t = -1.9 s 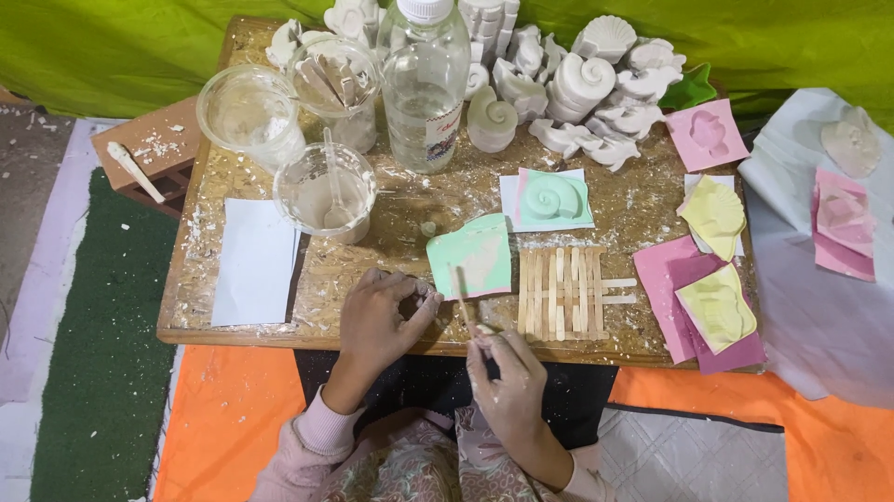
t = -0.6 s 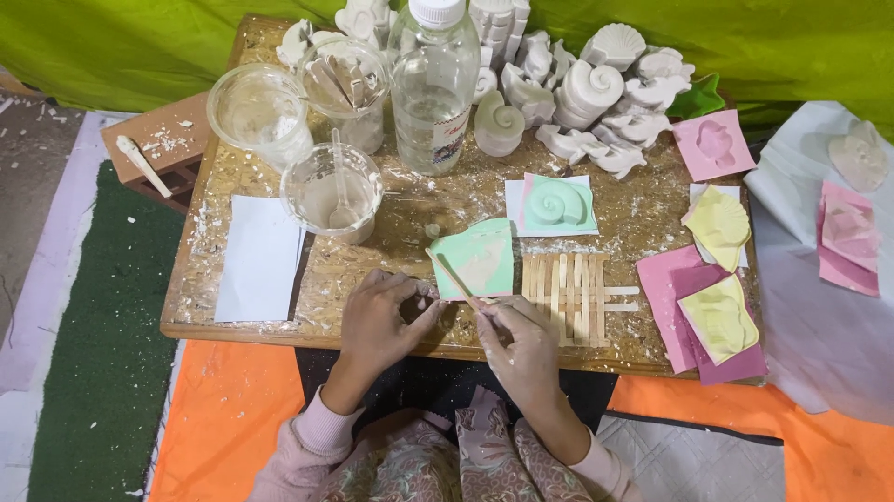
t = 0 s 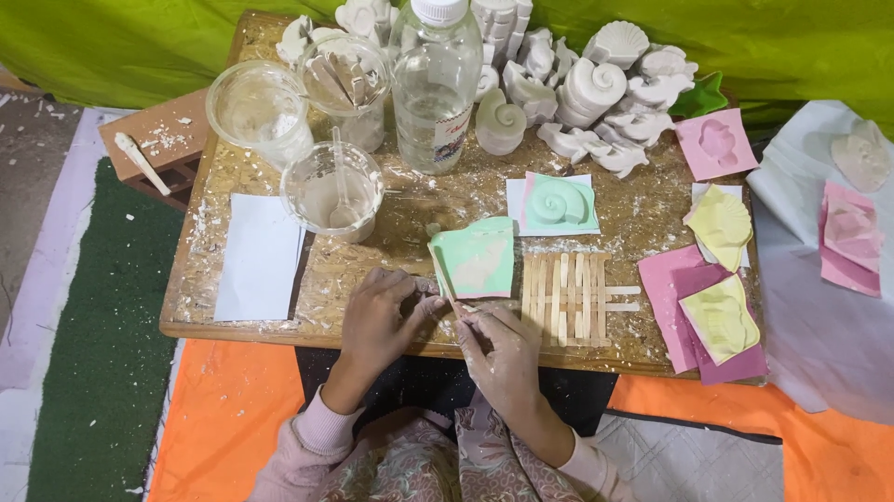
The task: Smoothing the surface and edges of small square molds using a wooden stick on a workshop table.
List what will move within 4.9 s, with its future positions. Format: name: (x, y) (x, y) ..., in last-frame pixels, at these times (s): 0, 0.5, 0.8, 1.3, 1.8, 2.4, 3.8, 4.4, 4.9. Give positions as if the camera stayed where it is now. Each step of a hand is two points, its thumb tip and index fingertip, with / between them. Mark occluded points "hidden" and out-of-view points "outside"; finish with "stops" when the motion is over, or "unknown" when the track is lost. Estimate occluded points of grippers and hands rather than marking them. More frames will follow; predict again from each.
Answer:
wooden craft stick: (447, 286) (455, 264) (517, 235) (497, 231) (492, 228) (488, 228) (485, 243) (492, 256) (482, 250)
left hand: (438, 302)/(415, 309) (433, 300)/(416, 305) (434, 284)/(417, 290) (423, 263)/(411, 261) (423, 261)/(407, 264) stops
right hand: (456, 317)/(458, 317) (466, 318)/(468, 299) (545, 281)/(540, 268) (527, 253)/(523, 244) (531, 250)/(521, 247) (529, 238)/(520, 241) (528, 247)/(524, 254) (538, 257)/(534, 262) (523, 257)/(516, 256)

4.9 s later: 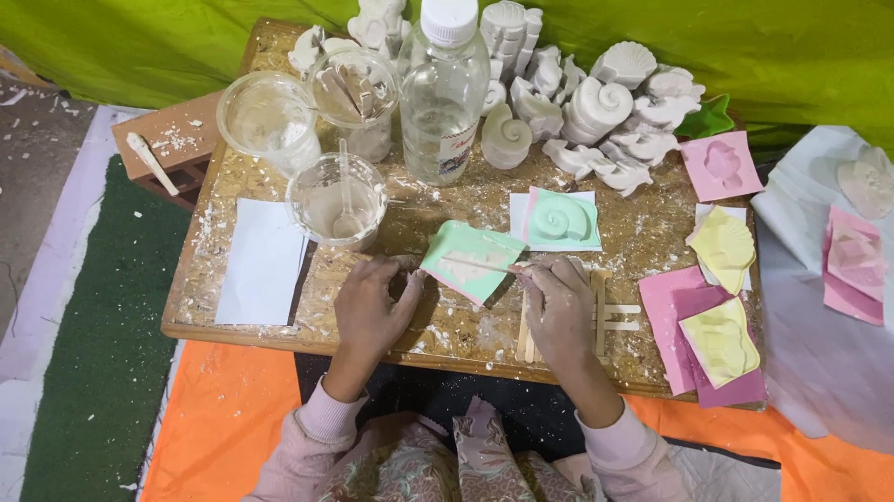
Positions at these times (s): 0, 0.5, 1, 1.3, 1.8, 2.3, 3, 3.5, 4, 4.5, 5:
wooden craft stick: (482, 265) (486, 264) (480, 259) (485, 267) (488, 272) (495, 266) (440, 268) (452, 276) (429, 271) (459, 279) (447, 280)
right hand: (522, 274)/(516, 273) (526, 268)/(523, 273) (525, 265)/(518, 269) (533, 270)/(525, 273) (532, 275)/(523, 278) (526, 297)/(521, 283) (454, 312)/(454, 310) (462, 308)/(464, 313) (441, 309)/(444, 313) (465, 311)/(466, 316) (463, 315)/(462, 322)

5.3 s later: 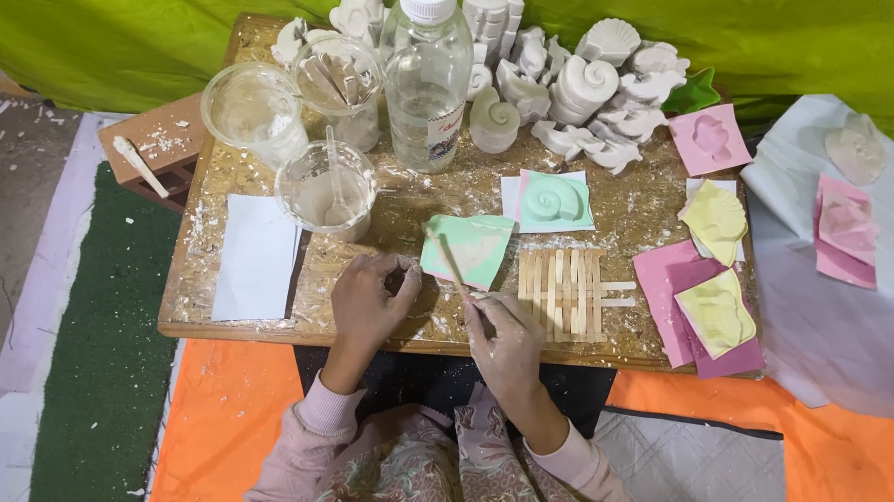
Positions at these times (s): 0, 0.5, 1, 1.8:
wooden craft stick: (454, 271) (486, 258) (482, 257) (405, 200)
right hand: (470, 297)/(467, 301) (504, 292)/(502, 292) (502, 291)/(502, 291) (473, 207)/(469, 193)

